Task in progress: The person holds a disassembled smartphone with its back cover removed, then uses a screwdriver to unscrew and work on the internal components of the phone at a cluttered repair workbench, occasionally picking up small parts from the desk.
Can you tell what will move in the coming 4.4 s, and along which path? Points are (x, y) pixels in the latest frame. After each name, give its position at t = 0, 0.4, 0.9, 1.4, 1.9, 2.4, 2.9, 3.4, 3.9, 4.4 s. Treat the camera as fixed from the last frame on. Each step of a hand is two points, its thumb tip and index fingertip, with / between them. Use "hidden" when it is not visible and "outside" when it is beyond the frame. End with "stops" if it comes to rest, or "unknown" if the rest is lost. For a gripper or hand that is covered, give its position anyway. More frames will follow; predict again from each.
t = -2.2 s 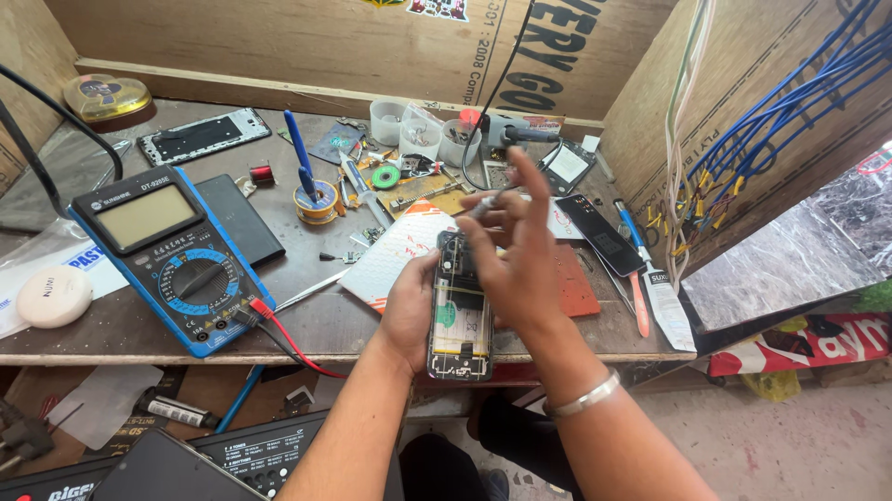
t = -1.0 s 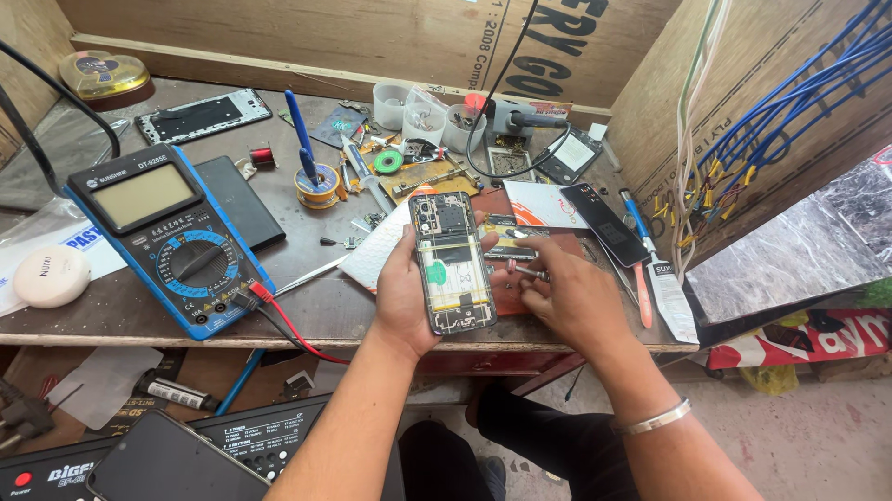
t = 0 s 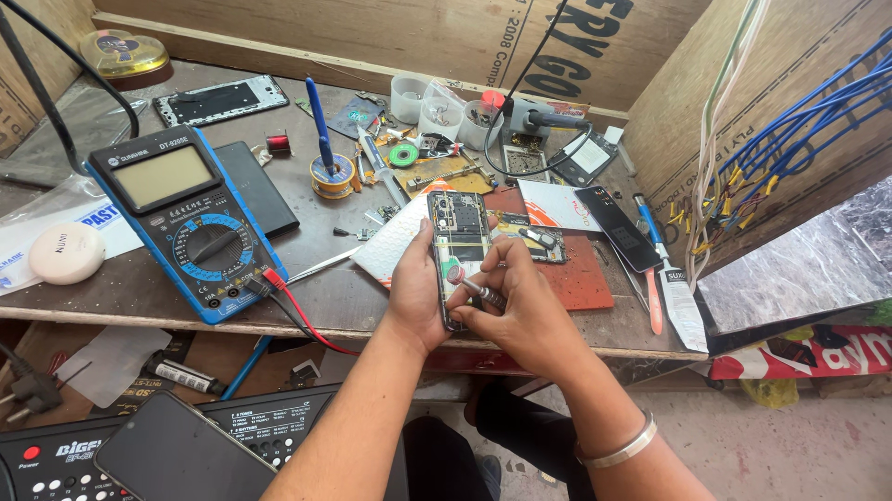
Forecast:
silver precision screwdriver with pink cap: (478, 291) (480, 291) (508, 260) (499, 266) (497, 264) (480, 271) (482, 275) (480, 276) (478, 275) (575, 249)
right hand: (456, 309)/(487, 271) (461, 310)/(485, 279) (500, 269)/(563, 213) (488, 273)/(540, 222) (485, 270)/(535, 219) (465, 291)/(503, 240) (477, 269)/(502, 247) (479, 270)/(503, 247) (476, 271)/(498, 255) (565, 263)/(626, 208)

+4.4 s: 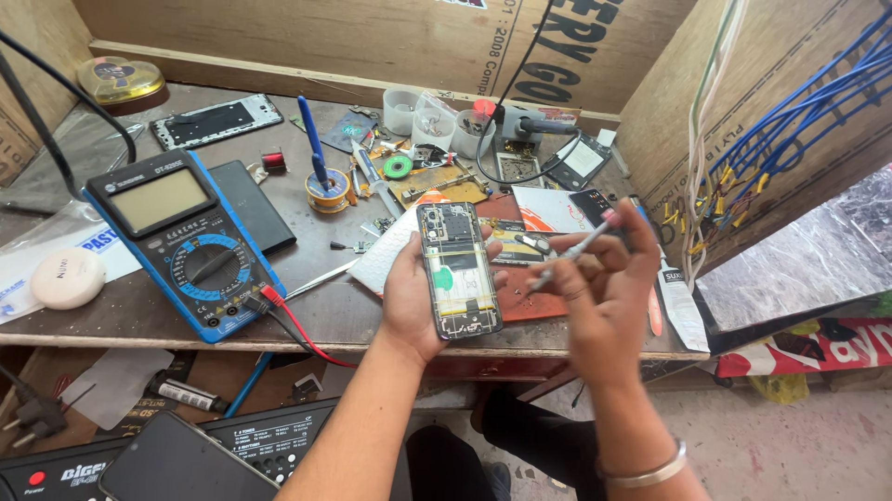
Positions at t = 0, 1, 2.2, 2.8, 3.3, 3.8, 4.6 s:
opened smartphone with exposed internals: (459, 270) (453, 247) stops
silver precision screwdriver with pink cap: (571, 253) (537, 282) (502, 287) (528, 260) (525, 260) (522, 261) (501, 268)
right hand: (561, 268)/(620, 211) (532, 295)/(533, 259) (490, 289)/(513, 265) (524, 264)/(585, 208) (519, 265)/(572, 213) (515, 267)/(567, 215) (509, 257)/(523, 234)

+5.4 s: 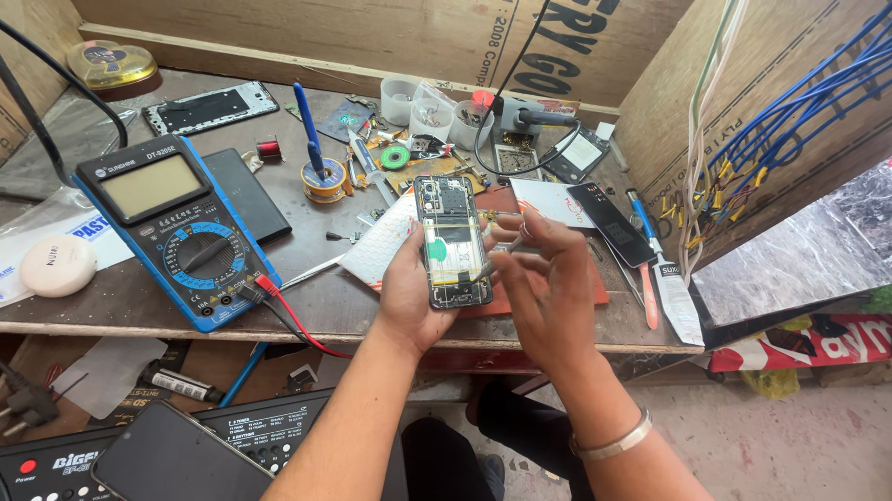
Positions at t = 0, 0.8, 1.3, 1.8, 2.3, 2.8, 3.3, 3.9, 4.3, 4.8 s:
silver precision screwdriver with pink cap: (502, 253) (492, 258) (494, 258) (500, 252) (499, 252) (496, 254) (501, 251) (596, 269) (550, 287) (551, 275)
left hand: (416, 220)/(478, 217) (416, 221)/(468, 212) (414, 223)/(465, 213) (414, 224)/(463, 213) (416, 225)/(464, 214) (416, 221)/(465, 210) (418, 221)/(472, 214) (413, 221)/(462, 208) stops
right hand: (507, 261)/(528, 232) (474, 283)/(514, 223) (462, 277)/(511, 226) (465, 274)/(516, 218) (466, 276)/(518, 218) (476, 278)/(522, 220) (475, 279)/(520, 222) (591, 276)/(611, 209) (536, 300)/(538, 246) (525, 282)/(560, 246)

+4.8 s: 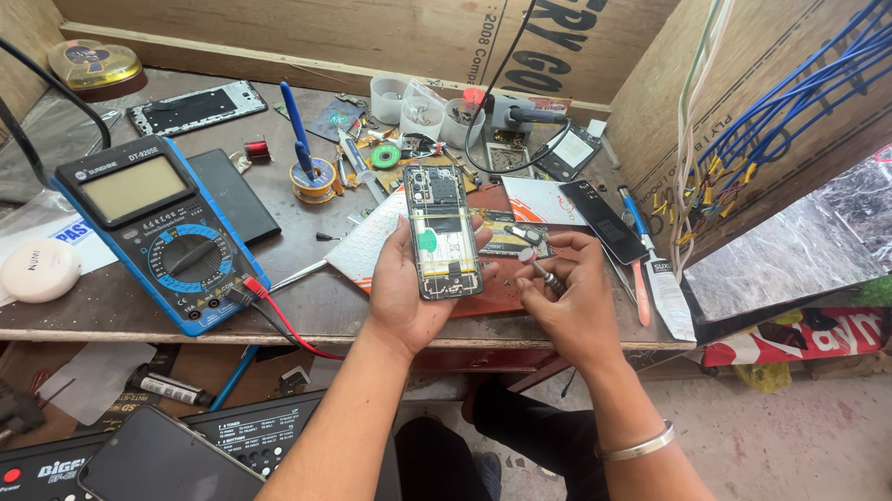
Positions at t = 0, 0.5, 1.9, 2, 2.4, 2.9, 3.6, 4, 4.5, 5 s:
silver precision screwdriver with pink cap: (544, 273) (466, 287) (482, 249) (481, 248) (481, 247) (476, 250) (452, 261) stops
right hand: (518, 280)/(552, 244) (444, 294)/(482, 264) (474, 251)/(531, 193) (472, 253)/(526, 197) (470, 255)/(519, 198) (465, 258)/(514, 198) (445, 277)/(470, 228) (459, 265)/(476, 238) (460, 261)/(477, 230) (451, 275)/(480, 219)

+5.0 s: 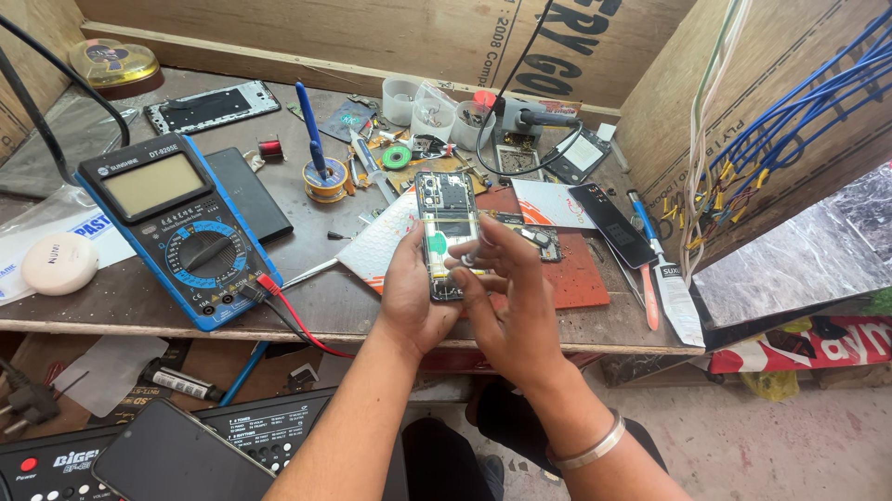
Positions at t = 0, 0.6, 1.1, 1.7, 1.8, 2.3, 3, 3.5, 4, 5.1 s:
silver precision screwdriver with pink cap: (467, 259) (601, 261) (569, 265) (570, 263) (572, 261) (543, 247) (536, 248) (521, 259) (525, 253) (581, 251)
right hand: (460, 276)/(490, 220) (606, 262)/(654, 226) (571, 268)/(609, 231) (578, 265)/(618, 230) (581, 262)/(624, 227) (551, 251)/(600, 210) (531, 261)/(574, 216) (536, 243)/(562, 227) (549, 243)/(559, 227) (570, 259)/(637, 218)

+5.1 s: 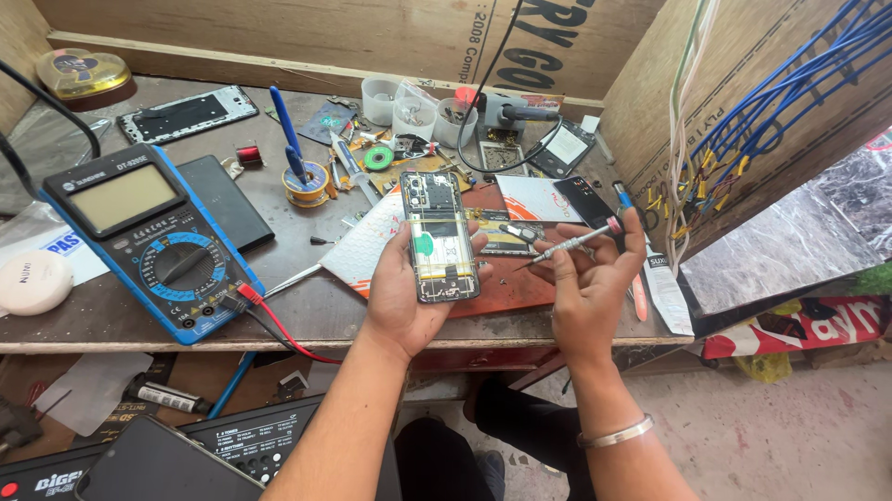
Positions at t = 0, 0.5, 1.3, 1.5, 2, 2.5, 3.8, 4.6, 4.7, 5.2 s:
silver precision screwdriver with pink cap: (569, 245) (552, 254) (566, 248) (550, 239) (509, 243) (505, 242) (499, 249) (504, 238) stops
right hand: (558, 253)/(623, 210) (546, 261)/(594, 217) (560, 254)/(618, 215) (543, 247)/(606, 206) (503, 251)/(558, 202) (495, 253)/(550, 202) (492, 261)/(543, 203) (495, 245)/(548, 194) (493, 244)/(545, 194) (490, 241)/(540, 194)

